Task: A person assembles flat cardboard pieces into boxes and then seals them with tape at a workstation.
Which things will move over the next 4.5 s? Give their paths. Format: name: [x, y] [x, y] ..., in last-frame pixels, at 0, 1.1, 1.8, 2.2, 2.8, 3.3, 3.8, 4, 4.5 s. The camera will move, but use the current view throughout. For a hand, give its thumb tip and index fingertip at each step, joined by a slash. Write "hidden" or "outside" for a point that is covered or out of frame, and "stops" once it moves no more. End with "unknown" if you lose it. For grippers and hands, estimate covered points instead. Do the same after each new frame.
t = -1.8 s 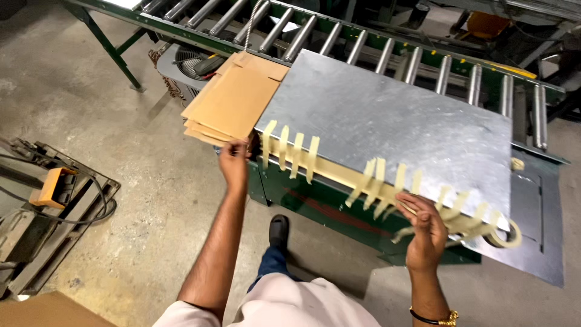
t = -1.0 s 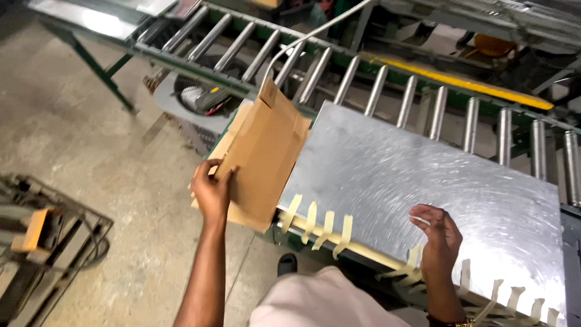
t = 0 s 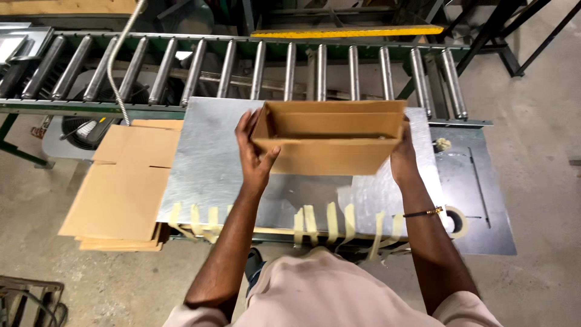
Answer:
long narrow cardboard box: [329, 138] [319, 140] [317, 142] [315, 145] [315, 152] [312, 149] stops
masking tape strip: [378, 232] [378, 232] [378, 232] [395, 242] [302, 113] [299, 136] [291, 139] [290, 139] [299, 144]
left hand: [281, 146]/[248, 113] [281, 135]/[270, 126] [276, 132]/[267, 132] [272, 134]/[264, 133] [275, 139]/[263, 124] [272, 135]/[269, 131] [234, 134]/[232, 139] [224, 132]/[224, 139] [252, 109]/[250, 117]
right hand: [395, 125]/[392, 114] [365, 140]/[380, 116] [369, 256]/[371, 251] [391, 270]/[392, 273] [318, 128]/[314, 125] [306, 142]/[301, 138] [308, 131]/[299, 118] [309, 126]/[302, 117] [307, 146]/[300, 130]

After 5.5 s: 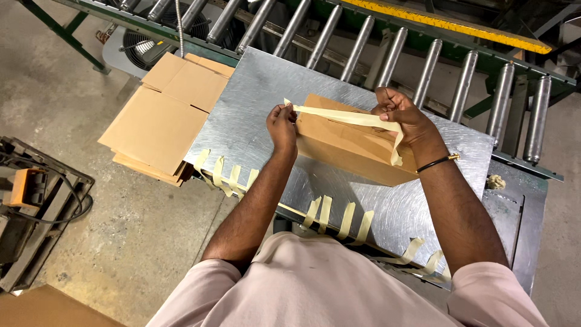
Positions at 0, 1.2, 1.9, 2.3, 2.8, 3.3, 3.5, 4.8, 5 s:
masking tape strip: [354, 118] [349, 118] [351, 121] [354, 120] [359, 123] [365, 128] [363, 127] [369, 137] [374, 140]
left hand: [290, 105]/[290, 112] [289, 104]/[290, 111] [297, 113]/[297, 118] [288, 107]/[279, 109] [326, 111]/[317, 115] stops
right hand: [378, 117]/[392, 105] [377, 117]/[390, 106] [375, 120]/[387, 107] [376, 119]/[387, 105] [373, 120]/[384, 107] [379, 133]/[377, 120] [377, 147]/[376, 132] [389, 155]/[401, 124] [419, 161]/[421, 132]

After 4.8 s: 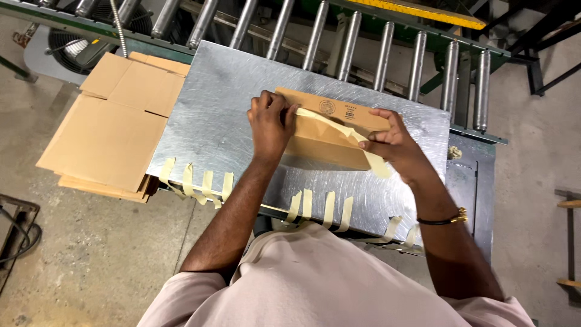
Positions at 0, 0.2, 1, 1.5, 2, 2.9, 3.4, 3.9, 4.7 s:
long narrow cardboard box: [331, 130] [336, 130] [343, 132] [340, 132] [336, 132] [337, 124] [322, 125] [330, 129] [463, 206]
masking tape strip: [340, 129] [345, 132] [352, 127] [348, 126] [342, 125] [339, 117] [332, 118] [336, 123] [465, 250]
left hand: [296, 107]/[287, 112] [297, 107]/[286, 110] [302, 109]/[291, 113] [300, 110]/[290, 113] [302, 109]/[283, 98] [269, 97]/[276, 110] [292, 109]/[284, 116] [268, 102]/[284, 116] [433, 217]/[428, 155]
right hand: [362, 145]/[370, 113] [390, 149]/[389, 119] [405, 139]/[414, 119] [400, 137]/[417, 124] [401, 132]/[389, 129] [399, 126]/[380, 120] [387, 128]/[364, 130] [396, 134]/[374, 133] [562, 273]/[539, 252]

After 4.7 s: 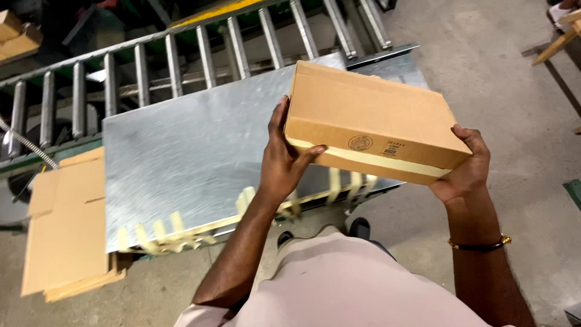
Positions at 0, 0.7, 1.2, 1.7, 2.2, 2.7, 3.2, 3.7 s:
long narrow cardboard box: [370, 123] [464, 100] [432, 96] [421, 88] stops
wide pale cardboard box: [67, 225] [67, 225] [67, 225] [67, 225] [67, 225] [87, 219] [21, 213] [241, 144]
masking tape strip: [368, 159] [465, 138] hidden hidden hidden hidden hidden hidden
left hand: [323, 149]/[282, 101] [403, 105]/[387, 86] [401, 126]/[388, 101] [320, 172]/[313, 162] [148, 235]/[152, 232] [65, 259]/[55, 286] outside [152, 182]/[144, 169]
right hand: [455, 130]/[434, 122] [558, 115]/[548, 92] [429, 142]/[461, 124] [439, 135]/[457, 121] [326, 181]/[319, 163] [207, 197]/[201, 183] [211, 180]/[210, 174] [315, 93]/[310, 71]

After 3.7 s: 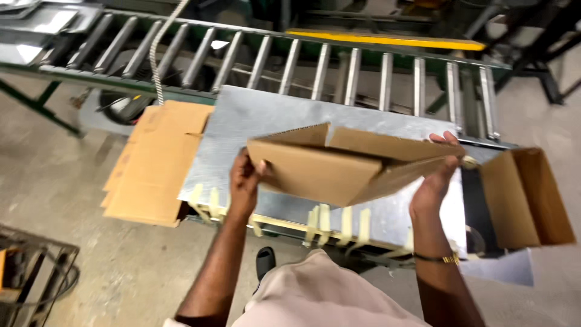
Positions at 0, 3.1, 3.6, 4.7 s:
wide pale cardboard box: [345, 165] [333, 153] [344, 154] [360, 148]
masking tape strip: [364, 227] [409, 277] [392, 131] [389, 122]
left hand: [261, 162]/[259, 147] [382, 274]/[383, 278] [393, 115]/[389, 125] [388, 116]/[384, 125]
right hand: [460, 160]/[452, 135] [379, 136]/[384, 135] [393, 130]/[396, 113] [414, 138]/[418, 131]

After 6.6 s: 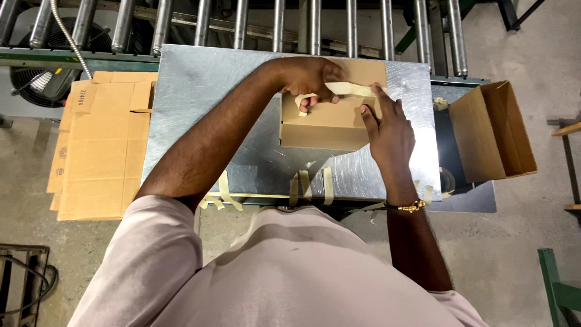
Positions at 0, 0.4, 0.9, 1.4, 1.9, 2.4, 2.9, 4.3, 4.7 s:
wide pale cardboard box: [332, 105] [326, 100] [318, 97] [331, 102] [528, 117] [539, 131] [485, 109] [348, 130] [348, 130]
long cardboard box with printed number: [105, 145] [105, 145] [105, 145] [105, 145] [105, 145] [105, 145] [105, 145] [193, 137] [319, 114]
masking tape strip: [338, 89] [325, 84] [325, 91] [326, 100] hidden hidden hidden hidden hidden
left hand: [335, 103]/[341, 77] [289, 77]/[281, 72] [282, 89]/[274, 85] [267, 87]/[278, 100] [347, 125]/[359, 99] [445, 97]/[430, 77] [400, 67]/[394, 55] [8, 177]/[13, 161] [231, 142]/[204, 86]
right hand: [365, 108]/[375, 86] [365, 107]/[373, 82] [362, 107]/[372, 85] [368, 110]/[378, 100] [446, 170]/[476, 165] [423, 176]/[483, 155] [397, 163]/[426, 150] [277, 128]/[301, 89] [402, 128]/[397, 111]

